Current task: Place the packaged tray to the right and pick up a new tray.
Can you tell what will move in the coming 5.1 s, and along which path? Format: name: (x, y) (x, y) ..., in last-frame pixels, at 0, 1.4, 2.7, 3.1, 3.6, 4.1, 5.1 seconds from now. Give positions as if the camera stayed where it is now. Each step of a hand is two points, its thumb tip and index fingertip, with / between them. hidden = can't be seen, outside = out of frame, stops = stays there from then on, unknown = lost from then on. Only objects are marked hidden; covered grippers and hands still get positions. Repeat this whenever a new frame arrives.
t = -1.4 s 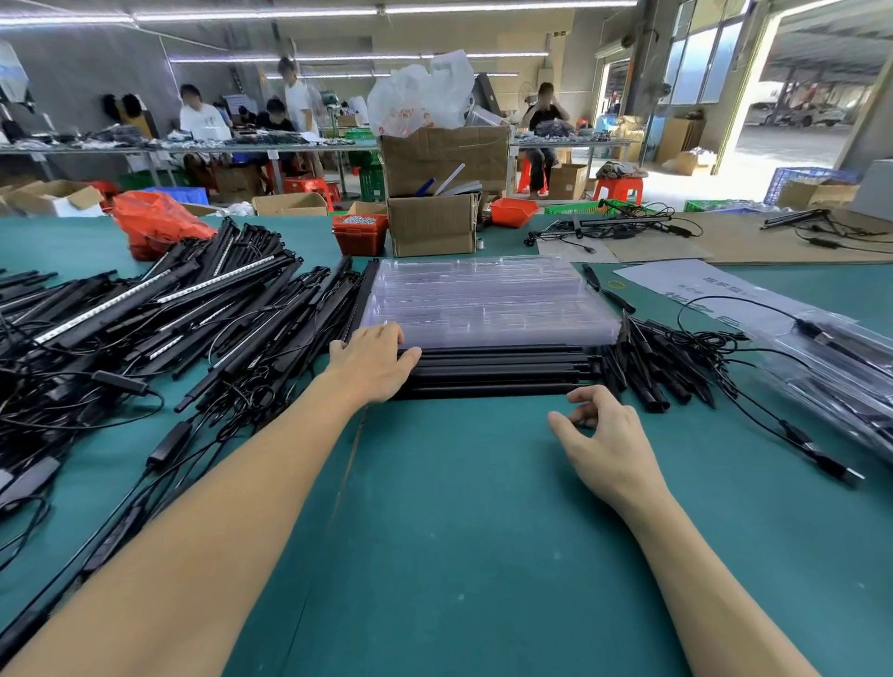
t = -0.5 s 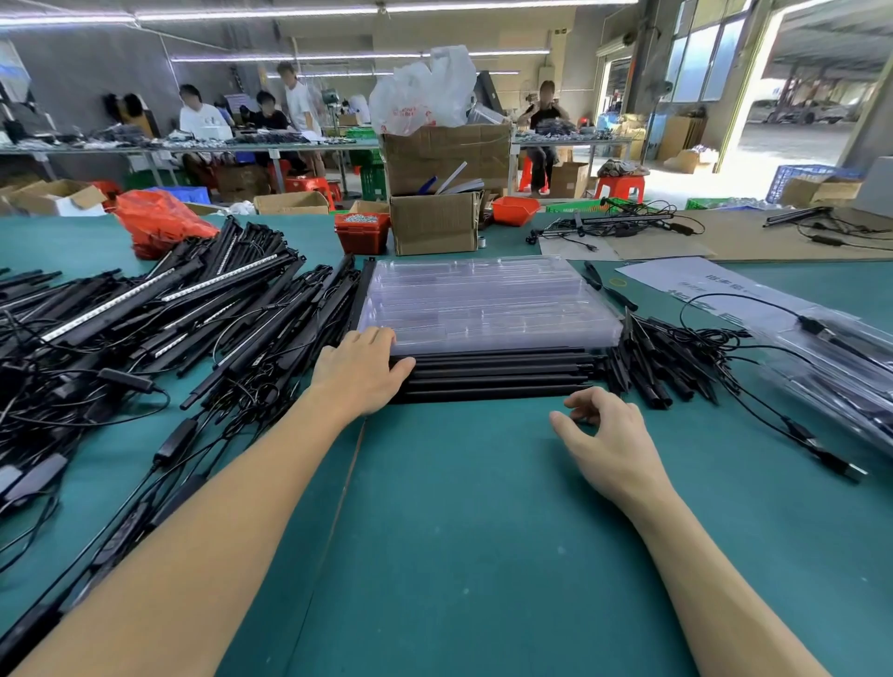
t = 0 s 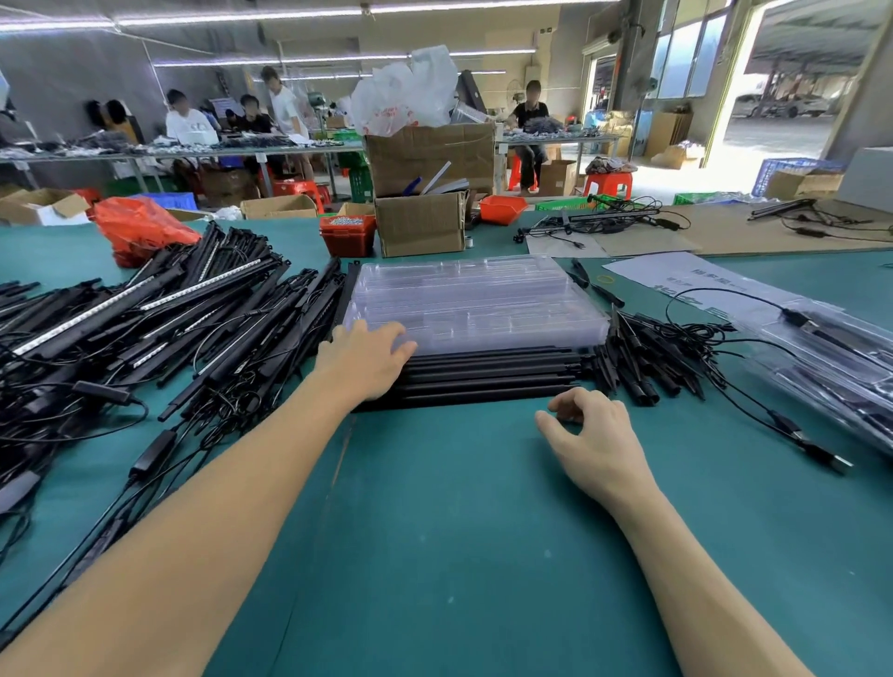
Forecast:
clear plastic clamshell tray: (474, 300) (503, 295) (516, 533) (493, 541) (473, 542) (462, 546) (494, 544)
long black tube: (467, 399) (467, 399) (467, 399) (467, 399) (467, 399) (411, 415) (388, 573)
left hand: (408, 342)/(398, 333) (391, 327)/(403, 331) (316, 439)/(327, 418) (325, 426)/(331, 419) (345, 448)/(336, 429) stops
right hand: (541, 410)/(548, 410) (557, 384)/(549, 398) (638, 399)/(607, 389) (659, 398)/(671, 395) (540, 388)/(544, 377) (539, 395)/(549, 397) (560, 497)/(579, 502)

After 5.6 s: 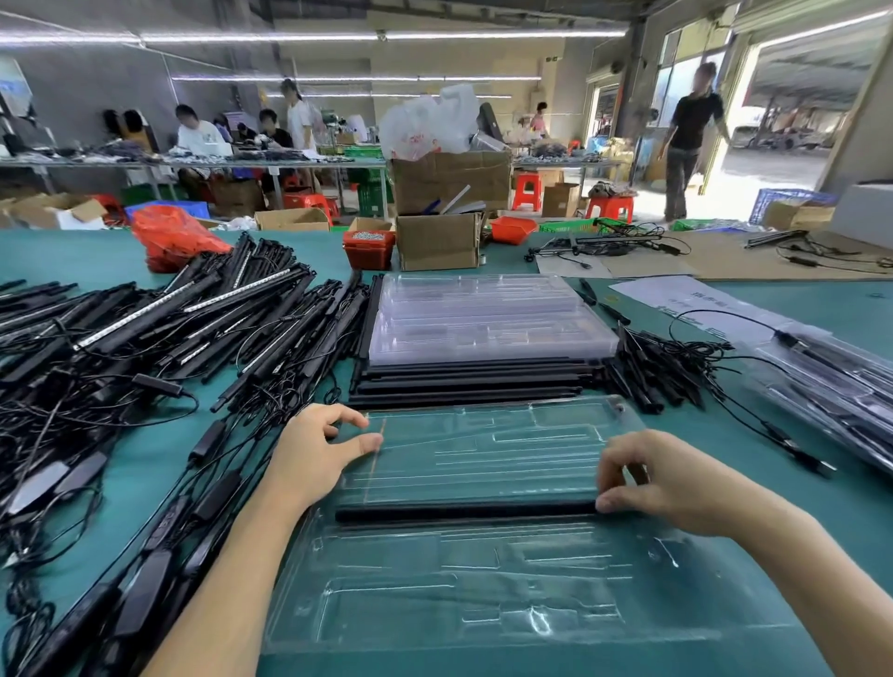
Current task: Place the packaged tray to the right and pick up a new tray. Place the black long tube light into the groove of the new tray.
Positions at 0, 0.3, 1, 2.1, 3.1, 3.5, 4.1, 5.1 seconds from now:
long black tube: (481, 511) (487, 514) (504, 511) stops
black LED light bar with cable: hidden hidden hidden hidden hidden (277, 350) (278, 353) (313, 335)
left hand: (383, 435)/(368, 427) (382, 434)/(369, 427) (337, 444)/(373, 425) (358, 432)/(373, 424) (370, 438)/(374, 425) (345, 406)/(341, 389) (322, 376)/(310, 360) (324, 341)/(299, 350)
right hand: (589, 506)/(603, 501) (599, 505)/(604, 505) (623, 402)/(646, 435) (615, 570)/(606, 551) (570, 424)/(576, 431) (564, 433)/(574, 443) stops

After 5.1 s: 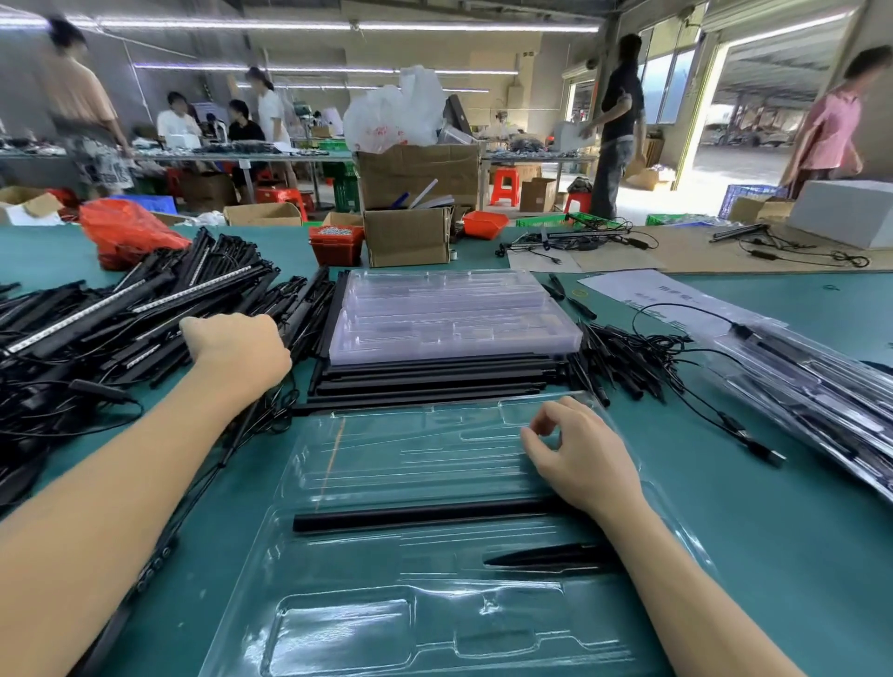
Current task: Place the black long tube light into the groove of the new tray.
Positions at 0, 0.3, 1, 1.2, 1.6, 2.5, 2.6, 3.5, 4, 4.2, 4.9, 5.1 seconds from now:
black LED light bar with cable: (265, 335) (286, 319) (327, 236) (309, 282) (233, 310) (173, 372) stops
black multi-tube light with cable and controller: hidden hidden hidden hidden hidden (301, 340) (302, 338) (300, 333) (306, 316) (288, 244) (414, 101) (451, 183)
left hand: (278, 341)/(251, 351) (246, 279)/(213, 312) (294, 291)/(307, 326) (295, 310)/(298, 345) (222, 324)/(210, 302) (312, 361)/(300, 373) (313, 364)/(303, 379) (310, 377)/(300, 377) (292, 328)/(304, 348) (276, 291)/(293, 315) (407, 182)/(423, 227) (487, 257)/(499, 302)

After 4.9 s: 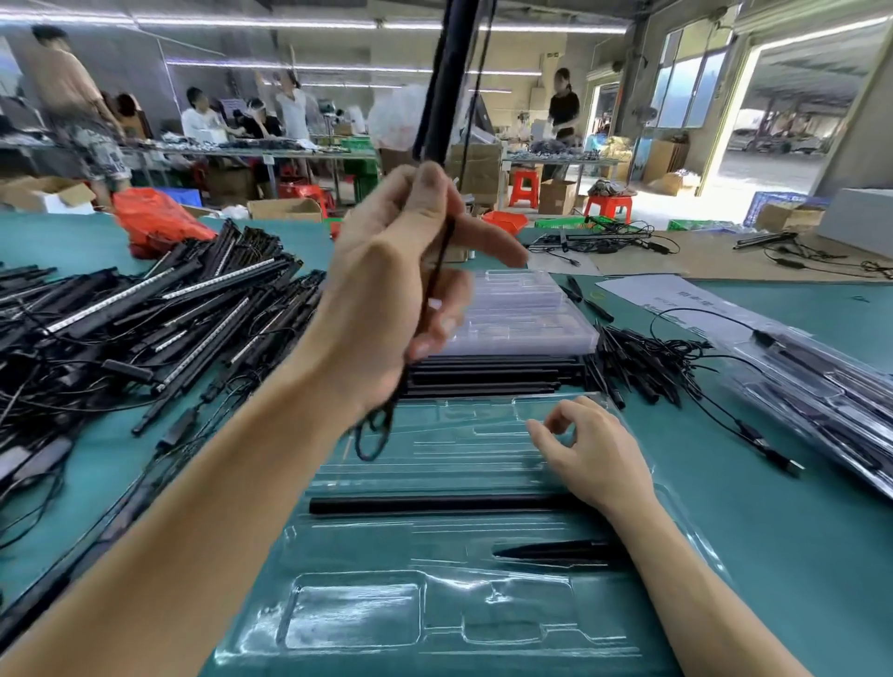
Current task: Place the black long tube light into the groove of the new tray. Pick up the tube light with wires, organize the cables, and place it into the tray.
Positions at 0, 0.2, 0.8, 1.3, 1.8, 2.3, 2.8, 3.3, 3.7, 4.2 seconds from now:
black multi-tube light with cable and controller: (446, 98) (479, 177) (626, 358) (657, 381) (708, 379) (686, 368) (696, 367) (684, 362) (692, 351) (676, 354)
left hand: (435, 175)/(450, 220) (510, 250)/(521, 294) (576, 447)/(588, 451) (540, 503)/(535, 447) (375, 534)/(333, 541) (306, 463)/(260, 492) (317, 337)/(234, 394) (443, 431)/(420, 469) (573, 307)/(596, 329) (405, 368)/(385, 420)
right hand: (529, 421)/(548, 439) (530, 421)/(552, 441) (612, 381)/(561, 413) (623, 377)/(608, 391) (647, 374)/(635, 395) (619, 375)/(616, 398) (622, 374)/(618, 393) (612, 376)/(613, 398) (600, 382)/(598, 397) (606, 378)/(602, 386)

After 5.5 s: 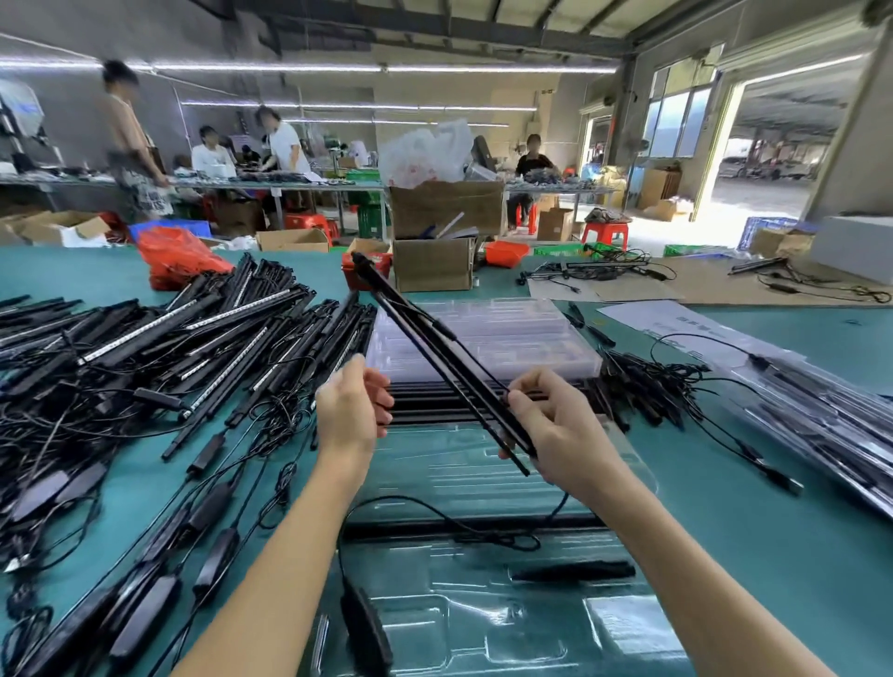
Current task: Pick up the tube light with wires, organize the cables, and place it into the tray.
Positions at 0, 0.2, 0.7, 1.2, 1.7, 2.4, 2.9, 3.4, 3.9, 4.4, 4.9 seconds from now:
black multi-tube light with cable and controller: (444, 360) (425, 371) (451, 425) (452, 400) (450, 416) (452, 412) (450, 419) (433, 378) (397, 334) (440, 394) (453, 425)
left hand: (356, 360)/(386, 384) (310, 295)/(353, 321) (339, 324)/(330, 358) (312, 350)/(335, 354) (318, 357)/(338, 365) (347, 378)/(353, 372) (339, 394)/(335, 389) (305, 389)/(302, 387) (272, 380)/(274, 382) (327, 413)/(329, 411) (334, 421)/(338, 423)
right hand: (512, 390)/(509, 404) (508, 394)/(508, 407) (532, 352)/(536, 365) (555, 356)/(545, 357) (532, 372)/(544, 387) (498, 425)/(525, 441) (495, 419)/(498, 417) (504, 410)/(541, 431) (562, 480)/(499, 390) (608, 425)/(524, 351) (563, 391)/(548, 358)

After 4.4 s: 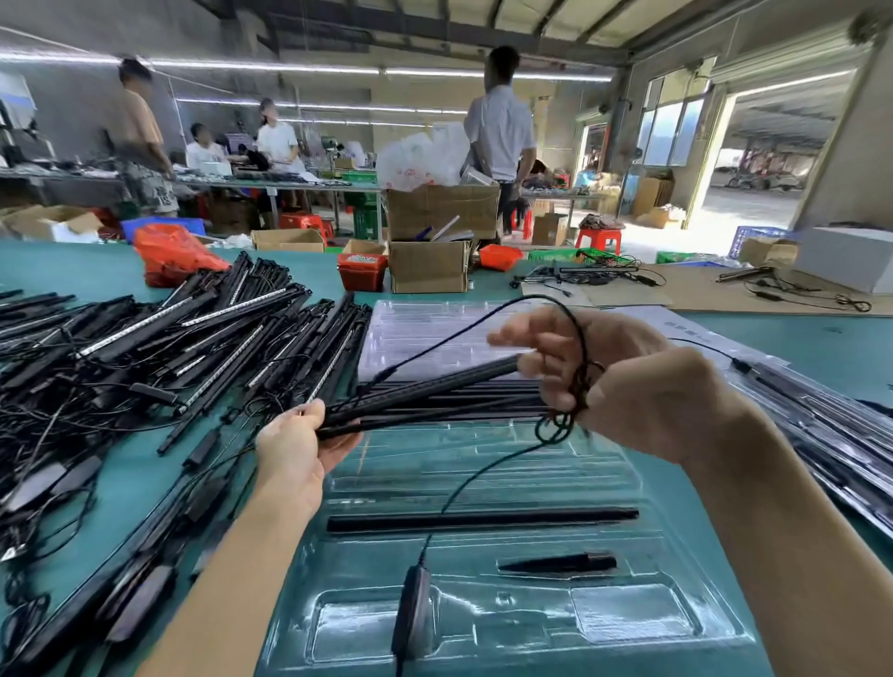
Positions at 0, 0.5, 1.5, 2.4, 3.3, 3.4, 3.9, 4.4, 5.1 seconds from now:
black multi-tube light with cable and controller: (433, 391) (444, 421) (468, 474) (472, 529) (476, 537) (476, 535) (473, 536) (473, 537) (450, 543)
left hand: (322, 408)/(325, 407) (329, 416)/(332, 419) (329, 438)/(332, 444) (353, 485)/(354, 494) (418, 525)/(423, 526) (413, 519)/(414, 509) (429, 485)/(401, 451) (430, 490)/(406, 447) (583, 613)/(586, 636)
right hand: (589, 419)/(511, 349) (549, 388)/(536, 357) (663, 317)/(659, 300) (611, 419)/(605, 413) (590, 454)/(592, 452) (582, 464)/(585, 462) (583, 468)/(581, 465) (576, 408)/(575, 410) (463, 382)/(474, 384)

